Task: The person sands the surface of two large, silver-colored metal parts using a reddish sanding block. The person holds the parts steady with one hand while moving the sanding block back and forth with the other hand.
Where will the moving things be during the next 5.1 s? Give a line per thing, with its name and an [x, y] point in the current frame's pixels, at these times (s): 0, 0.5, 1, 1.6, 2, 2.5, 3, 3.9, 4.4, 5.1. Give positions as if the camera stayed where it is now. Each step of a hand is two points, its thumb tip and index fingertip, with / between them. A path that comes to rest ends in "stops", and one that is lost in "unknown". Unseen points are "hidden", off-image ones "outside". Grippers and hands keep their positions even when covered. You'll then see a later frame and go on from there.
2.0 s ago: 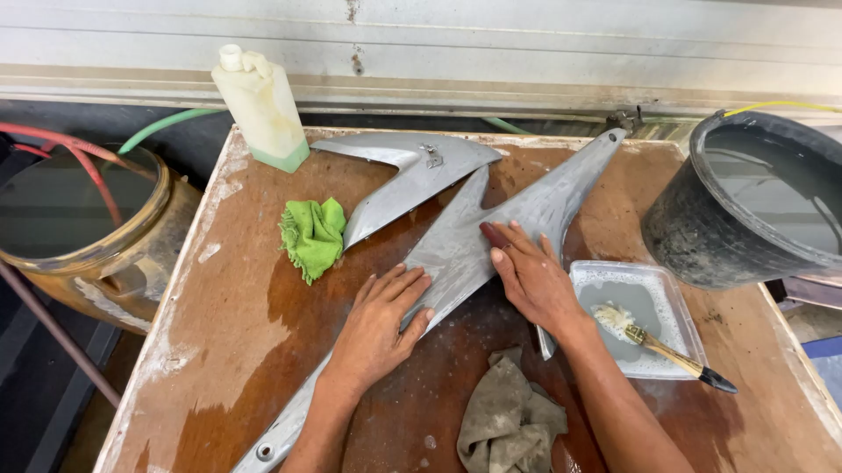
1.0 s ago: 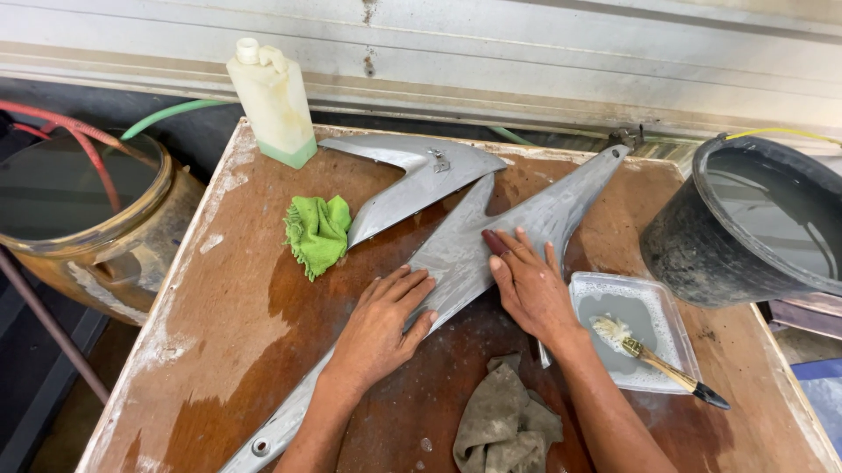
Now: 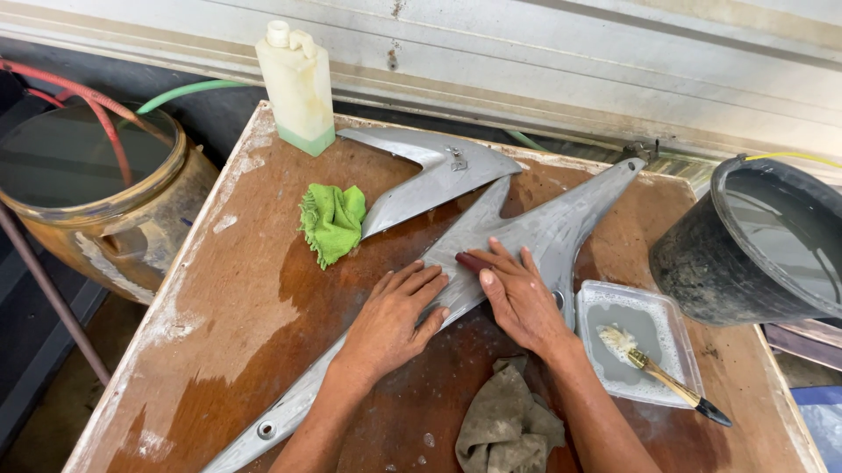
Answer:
reddish sanding block: [470, 263] [474, 260] [474, 256] [468, 258] [463, 264] [479, 247] [459, 257] [459, 241] [457, 236] [468, 224]
right hand: [484, 271]/[465, 265] [484, 271]/[470, 265] [486, 267]/[476, 265] [477, 272]/[477, 285] [471, 278]/[462, 272] [484, 260]/[476, 257] [468, 265]/[453, 263] [472, 251]/[457, 242] [472, 240]/[459, 237] [483, 224]/[468, 224]

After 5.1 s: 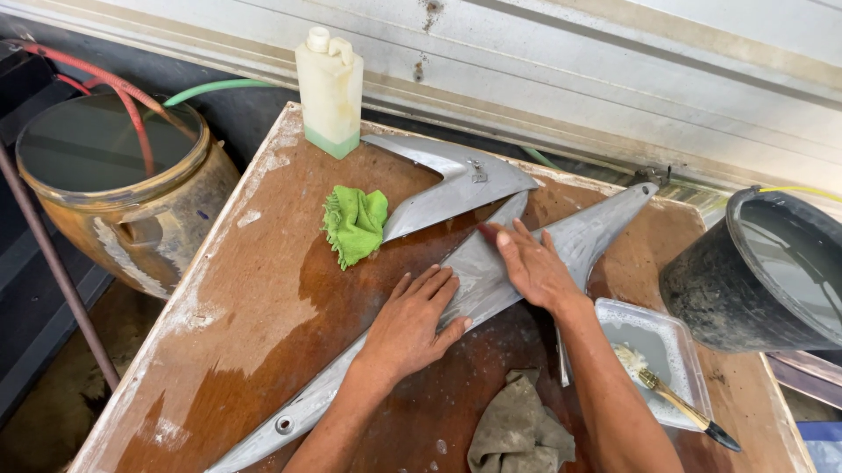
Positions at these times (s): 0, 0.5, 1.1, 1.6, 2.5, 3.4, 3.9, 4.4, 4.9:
reddish sanding block: [489, 233] [487, 245] [488, 240] [479, 238] [479, 233] [495, 236] [491, 250] stops
right hand: [506, 233]/[488, 232] [505, 248]/[485, 245] [502, 241]/[484, 240] [492, 244]/[476, 242] [492, 241]/[479, 236] [516, 238]/[493, 235] [506, 256]/[489, 252] [506, 255]/[488, 250] [497, 259]/[497, 274]

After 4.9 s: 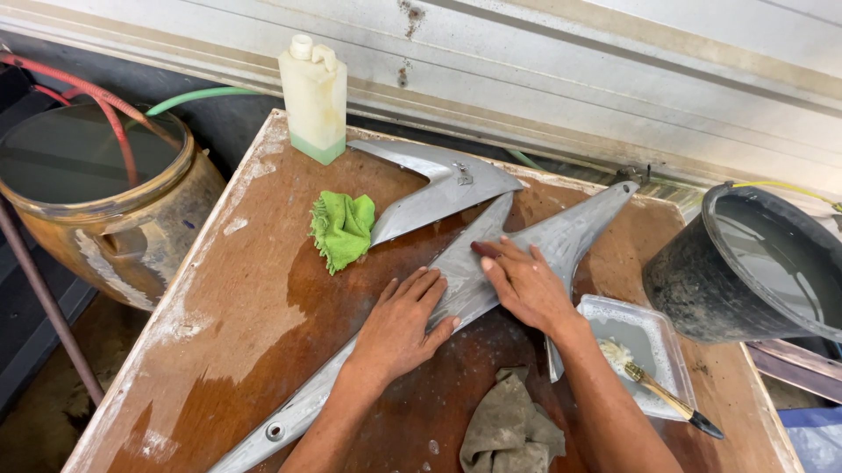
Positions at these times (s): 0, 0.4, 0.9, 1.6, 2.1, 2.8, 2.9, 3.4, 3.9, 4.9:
right hand: [483, 258]/[483, 274] [490, 255]/[494, 268] [483, 260]/[474, 264] [494, 248]/[481, 247] [506, 246]/[487, 245] [487, 260]/[474, 251] [488, 256]/[475, 253] [483, 256]/[468, 249] [498, 240]/[482, 237] [493, 251]/[485, 257]

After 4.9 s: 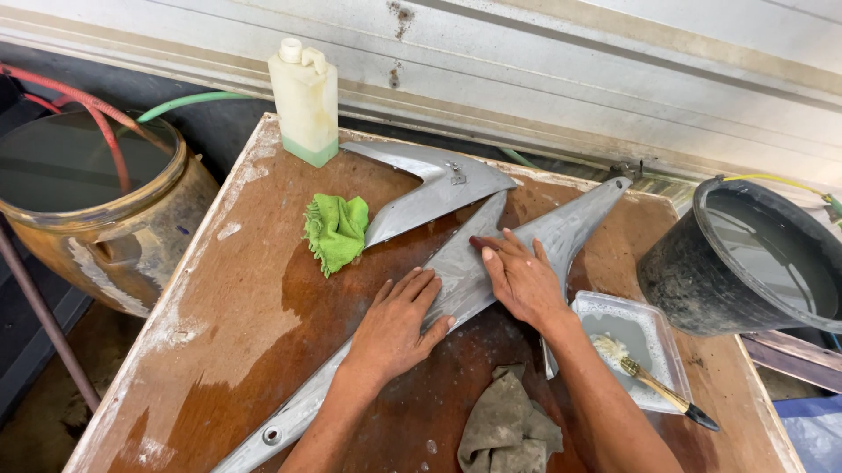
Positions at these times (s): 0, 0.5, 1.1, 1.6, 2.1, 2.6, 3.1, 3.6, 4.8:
reddish sanding block: [480, 246] [484, 245] [474, 247] [459, 257] [460, 249] [463, 240] [481, 246] [463, 262] [473, 264]
right hand: [486, 250]/[479, 256] [495, 247]/[480, 248] [483, 256]/[472, 253] [469, 266]/[455, 263] [470, 256]/[458, 251] [477, 245]/[461, 241] [493, 248]/[476, 244] [474, 270]/[460, 265] [483, 274]/[466, 267]

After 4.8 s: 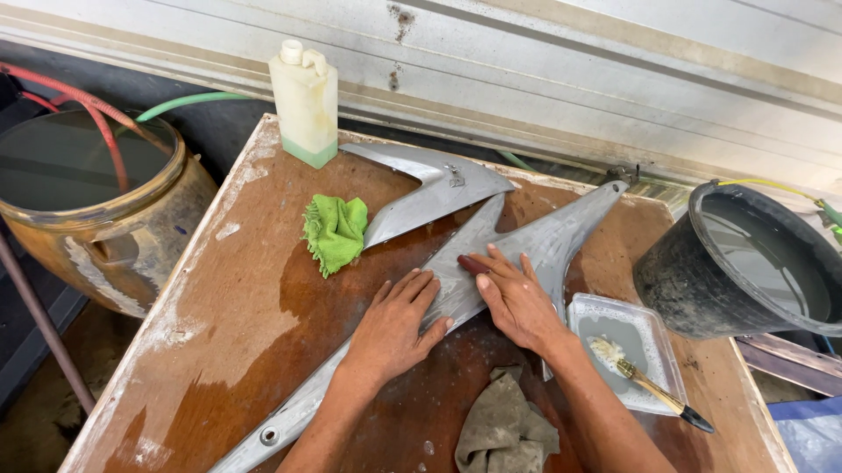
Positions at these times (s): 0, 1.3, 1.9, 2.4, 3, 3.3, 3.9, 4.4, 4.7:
reddish sanding block: [471, 265] [466, 267] [473, 250] [459, 260] [459, 254] [451, 258] [460, 248] [463, 255] [458, 266]
right hand: [481, 276]/[464, 269] [477, 280]/[462, 271] [480, 262]/[470, 253] [469, 268]/[456, 262] [471, 264]/[458, 256] [460, 269]/[453, 263] [469, 257]/[458, 249] [474, 265]/[462, 257] [469, 275]/[451, 267]

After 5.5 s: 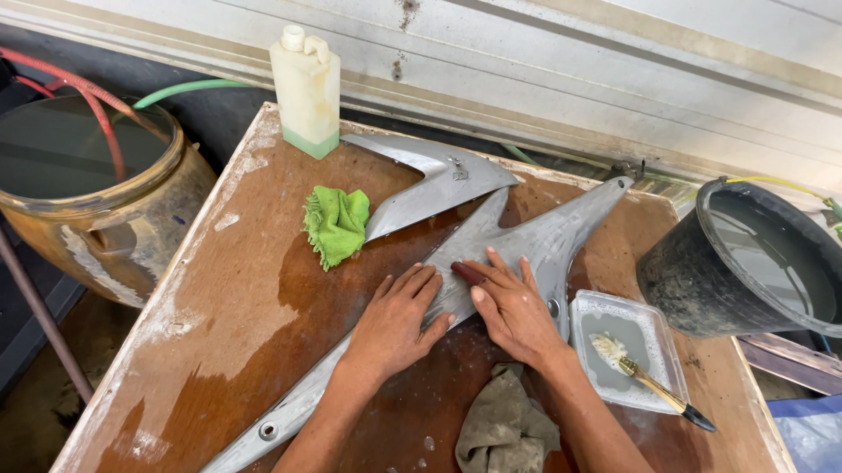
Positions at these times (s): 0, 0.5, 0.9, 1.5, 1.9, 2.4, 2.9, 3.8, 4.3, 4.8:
reddish sanding block: [464, 273] [463, 273] [475, 270] [476, 270] [495, 258] [473, 275] [475, 272] [477, 262] [461, 278] [471, 267]
left hand: [446, 316]/[438, 278] [447, 315]/[439, 276] [449, 315]/[441, 276] [450, 316]/[439, 276] [451, 316]/[441, 277] [453, 315]/[444, 276] [453, 314]/[444, 276] [454, 312]/[443, 276] [443, 305]/[441, 279] [440, 300]/[428, 275]
right hand: [473, 290]/[469, 298] [477, 288]/[458, 278] [486, 287]/[472, 286] [487, 286]/[475, 283] [505, 277]/[493, 285] [484, 292]/[468, 272] [481, 290]/[467, 266] [483, 281]/[472, 266] [470, 294]/[456, 276] [478, 283]/[468, 263]

